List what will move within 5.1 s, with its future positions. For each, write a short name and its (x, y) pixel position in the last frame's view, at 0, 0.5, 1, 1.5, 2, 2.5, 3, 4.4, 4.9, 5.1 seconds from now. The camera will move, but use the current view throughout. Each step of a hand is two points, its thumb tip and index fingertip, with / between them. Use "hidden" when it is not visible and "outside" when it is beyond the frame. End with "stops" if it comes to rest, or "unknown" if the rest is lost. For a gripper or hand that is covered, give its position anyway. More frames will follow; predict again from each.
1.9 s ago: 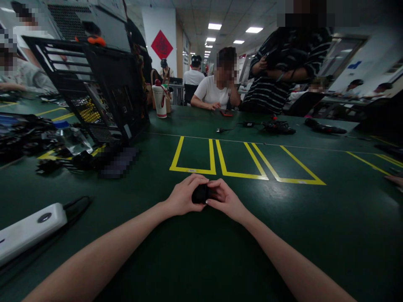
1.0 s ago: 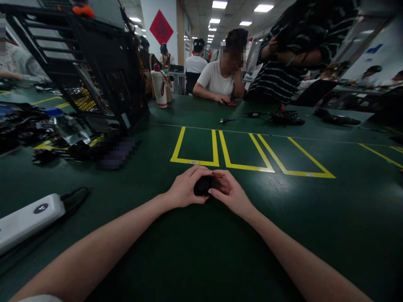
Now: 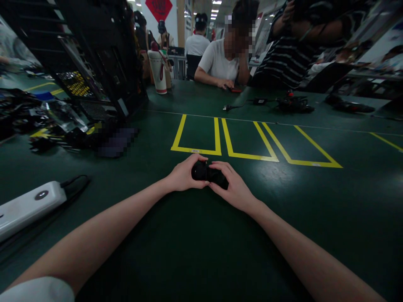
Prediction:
black computer mouse: (200, 170) (201, 172) (202, 177) outside outside (43, 288) (12, 270) (204, 168) stops
black mouse shell piece: (218, 177) (220, 181) (229, 186) outside hidden hidden hidden hidden hidden hidden
left hand: (207, 184)/(208, 163) (210, 184)/(209, 160) (210, 191)/(209, 166) outside/(176, 279) outside/(99, 277) unknown
right hand: (211, 185)/(209, 168) (215, 189)/(212, 169) (225, 193)/(223, 174) outside/(174, 288) outside/(144, 286) (330, 280)/(329, 258) (317, 280)/(313, 258) (215, 171)/(212, 163) stops

